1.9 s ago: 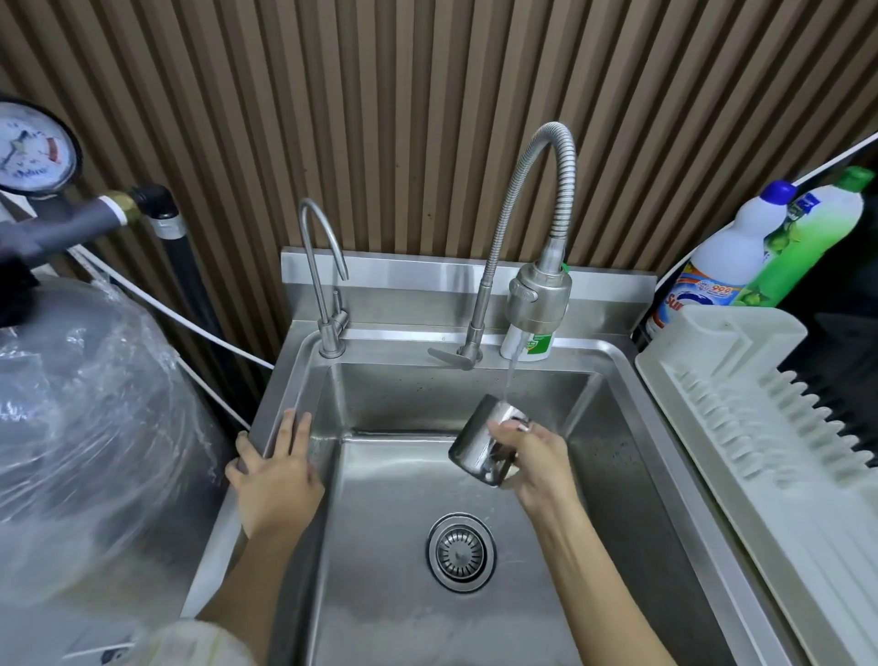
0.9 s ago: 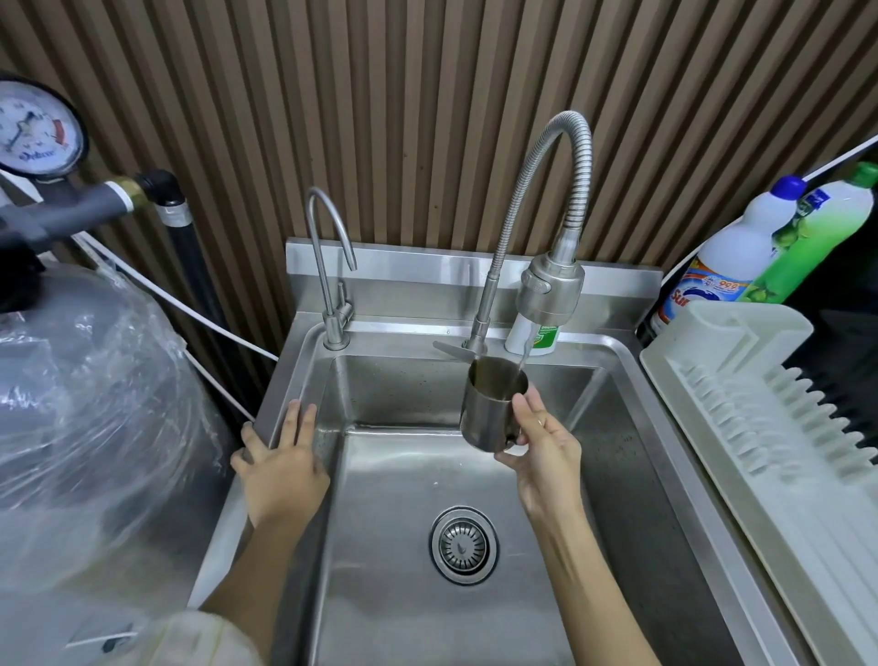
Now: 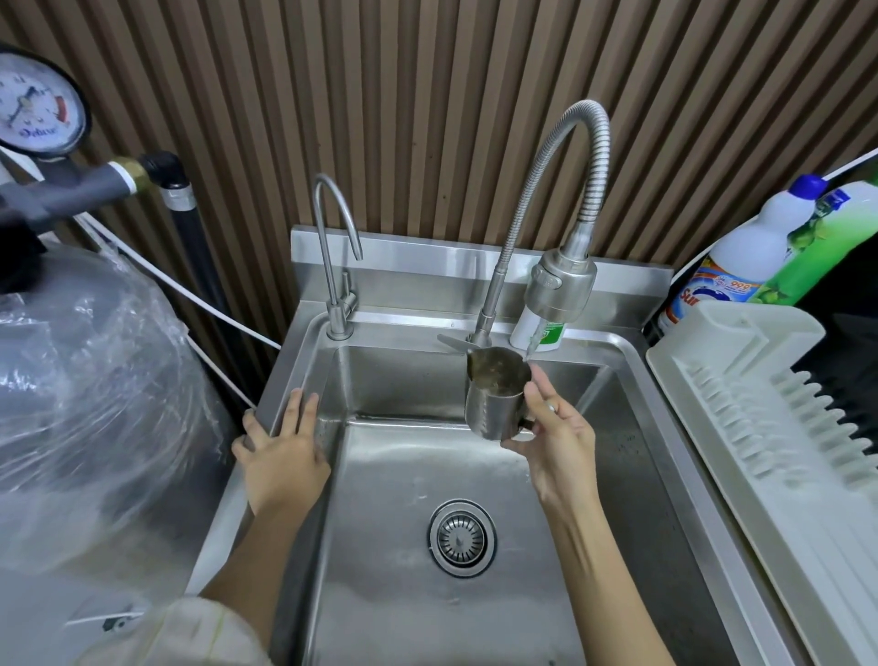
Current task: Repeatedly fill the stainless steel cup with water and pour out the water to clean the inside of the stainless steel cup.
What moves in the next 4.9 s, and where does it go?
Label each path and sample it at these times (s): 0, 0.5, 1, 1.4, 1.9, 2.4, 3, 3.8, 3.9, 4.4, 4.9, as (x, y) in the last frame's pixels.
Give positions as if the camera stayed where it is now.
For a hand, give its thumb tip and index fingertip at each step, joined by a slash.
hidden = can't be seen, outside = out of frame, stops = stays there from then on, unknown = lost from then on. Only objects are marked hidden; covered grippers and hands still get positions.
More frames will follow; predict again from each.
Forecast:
small stainless steel cup: (497, 393) (527, 371) (528, 366) (490, 416) (495, 400) (496, 378) (516, 375) (523, 374) (531, 377) (544, 359) (498, 375)
right hand: (520, 392)/(539, 422) (508, 396)/(524, 423) (531, 375)/(527, 378) (525, 415)/(521, 436) (529, 411)/(520, 424) (528, 392)/(515, 392) (539, 385)/(537, 407) (525, 396)/(533, 425) (525, 397)/(540, 430) (519, 394)/(532, 426) (525, 374)/(512, 394)

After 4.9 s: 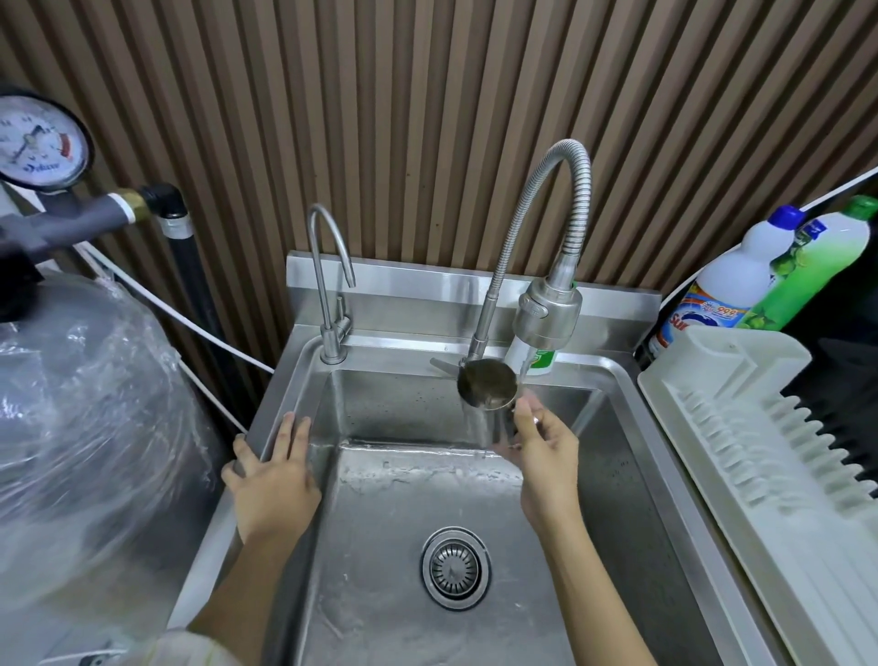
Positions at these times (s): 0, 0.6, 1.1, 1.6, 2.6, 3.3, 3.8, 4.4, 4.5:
small stainless steel cup: (490, 401) (491, 402) (481, 405) (484, 415) (497, 408) (508, 399) (517, 411) (524, 446) (540, 413)
left hand: (302, 477)/(297, 424) (302, 477)/(298, 426) (299, 487)/(297, 432) (302, 475)/(298, 423) (300, 477)/(296, 426) (341, 473)/(309, 417) (504, 384)/(532, 417) (535, 474)/(531, 419) (548, 442)/(544, 386)
right hand: (516, 401)/(503, 421) (529, 398)/(521, 431) (515, 408)/(512, 438) (507, 414)/(510, 439) (515, 419)/(516, 438) (527, 410)/(525, 401) (566, 421)/(552, 446) (577, 447)/(572, 436) (599, 427)/(592, 412)

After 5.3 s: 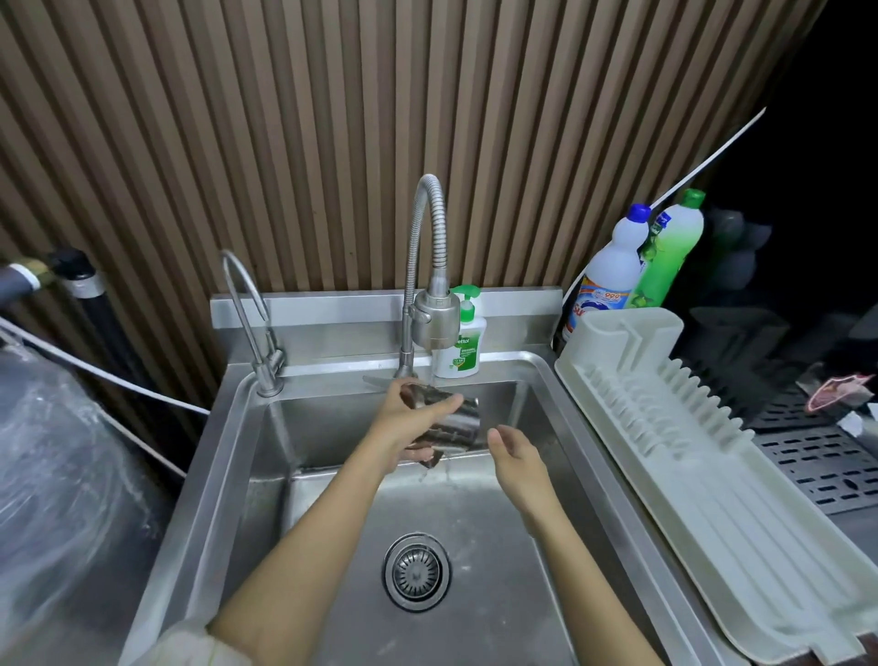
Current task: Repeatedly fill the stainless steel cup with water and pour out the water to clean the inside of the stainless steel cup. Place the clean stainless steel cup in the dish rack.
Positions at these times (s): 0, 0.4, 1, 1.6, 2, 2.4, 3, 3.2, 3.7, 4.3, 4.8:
small stainless steel cup: (446, 420) (419, 430) (421, 413) (459, 475) (496, 463) (516, 426) (586, 402) (651, 376) (672, 375) (677, 370) (662, 380)
left hand: (462, 395)/(427, 382) (423, 394)/(409, 422) (403, 381)/(432, 433) (484, 477)/(477, 431) (500, 493)/(508, 427) (531, 462)/(515, 402) (627, 426)/(585, 362) (691, 389)/(645, 333) (707, 384)/(678, 338) (733, 381)/(700, 342) outside
right hand: (492, 429)/(494, 423) (492, 431)/(494, 425) (493, 430)/(495, 426) (504, 441)/(505, 425) (577, 459)/(563, 461) (576, 467)/(569, 453) (677, 456)/(690, 434) (739, 454)/(744, 433) (763, 442)/(759, 429) (789, 465)/(782, 452) outside

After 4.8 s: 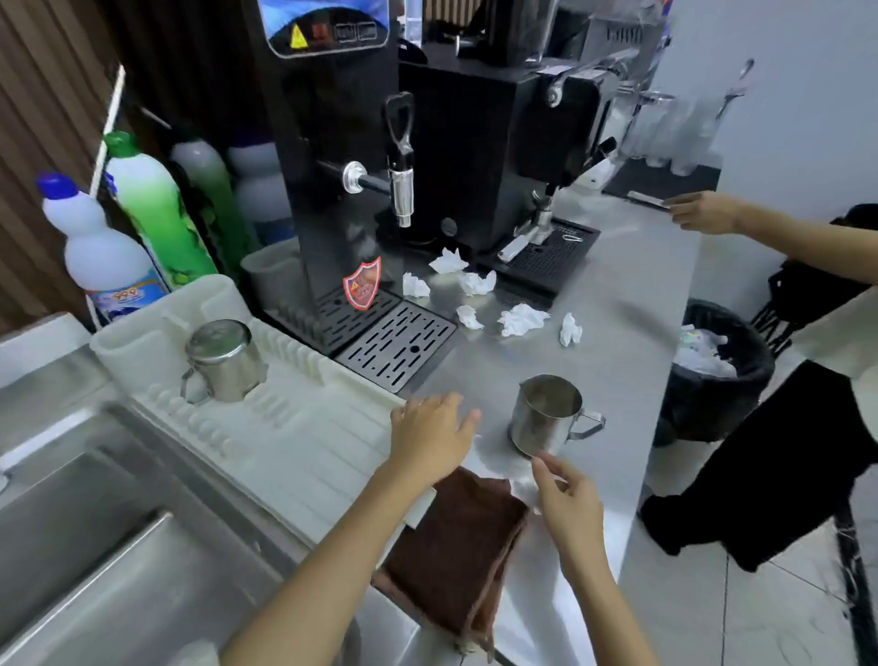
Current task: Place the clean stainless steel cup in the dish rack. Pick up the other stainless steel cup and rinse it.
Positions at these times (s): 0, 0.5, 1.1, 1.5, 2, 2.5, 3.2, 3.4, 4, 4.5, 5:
wider stainless steel cup: (546, 416) (546, 416) (378, 379) (87, 553) outside outside outside outside outside outside outside
left hand: (473, 410)/(457, 404) (492, 407)/(480, 397) (306, 409)/(298, 395) outside outside outside outside outside outside outside outside
right hand: (535, 461)/(532, 452) (559, 423)/(574, 422) (413, 396)/(398, 418) (110, 562)/(98, 609) outside outside outside outside outside outside outside

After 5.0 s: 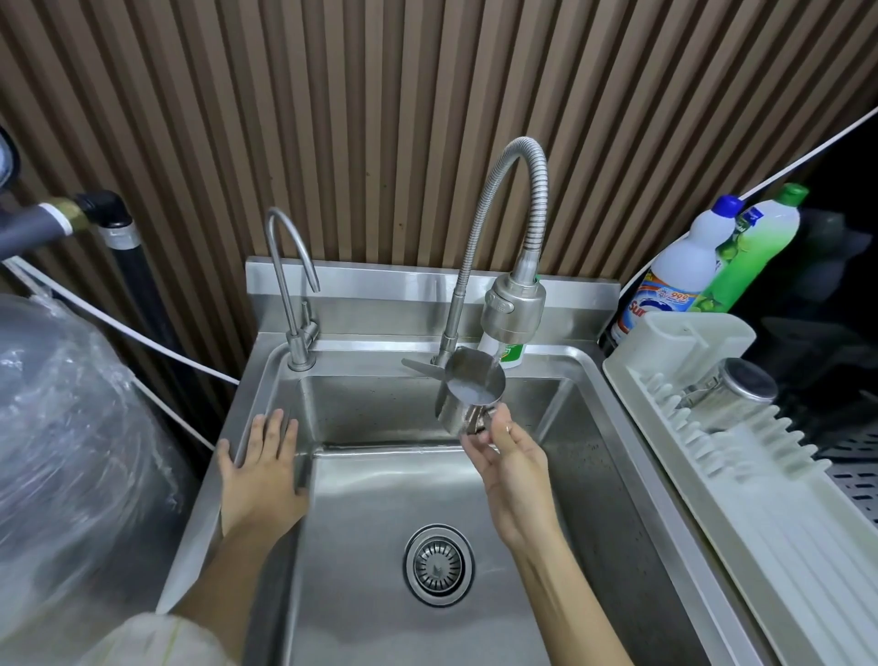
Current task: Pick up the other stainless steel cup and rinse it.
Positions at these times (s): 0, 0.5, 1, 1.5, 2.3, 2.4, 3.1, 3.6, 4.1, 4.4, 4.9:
wider stainless steel cup: (469, 390) (463, 399) (494, 396) (523, 378) (470, 403) (469, 396) (472, 400) (462, 400) (470, 392) (467, 402) (471, 406)
right hand: (493, 412)/(487, 437) (490, 414)/(483, 437) (508, 420)/(519, 453) (521, 421)/(537, 452) (498, 416)/(494, 435) (498, 410)/(492, 434) (506, 412)/(500, 438) (494, 412)/(491, 431) (500, 412)/(489, 423) (501, 415)/(494, 432) (496, 424)/(490, 414)

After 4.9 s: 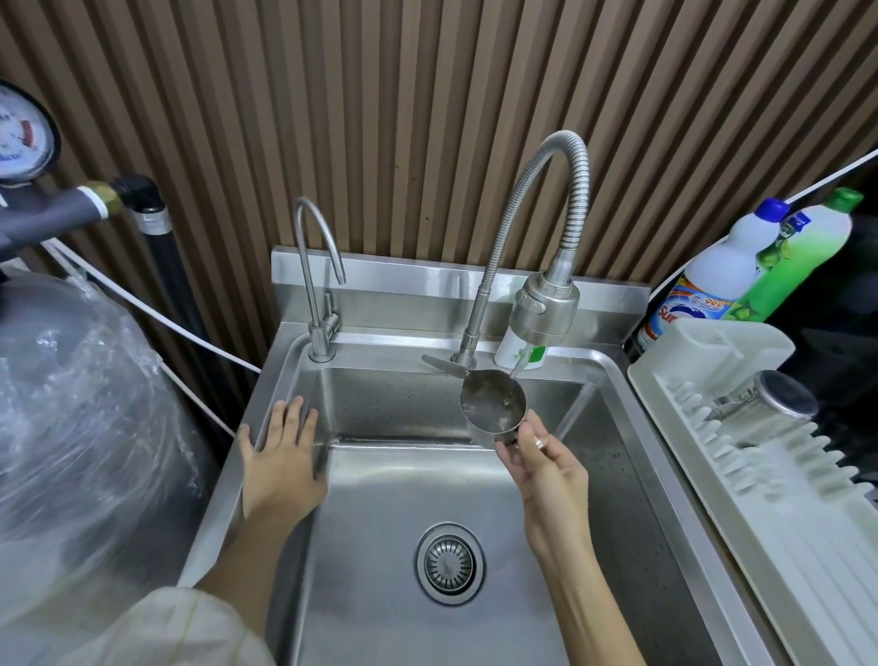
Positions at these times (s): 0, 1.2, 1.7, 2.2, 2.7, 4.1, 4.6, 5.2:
wider stainless steel cup: (492, 406) (522, 422) (508, 414) (487, 426) (503, 413) (499, 428) (530, 446) (559, 448)
right hand: (518, 426)/(512, 416) (524, 444)/(524, 442) (528, 431)/(519, 437) (524, 441)/(512, 457) (532, 433)/(521, 449) (528, 445)/(519, 465) (544, 473)/(534, 470) (555, 495)/(566, 525)

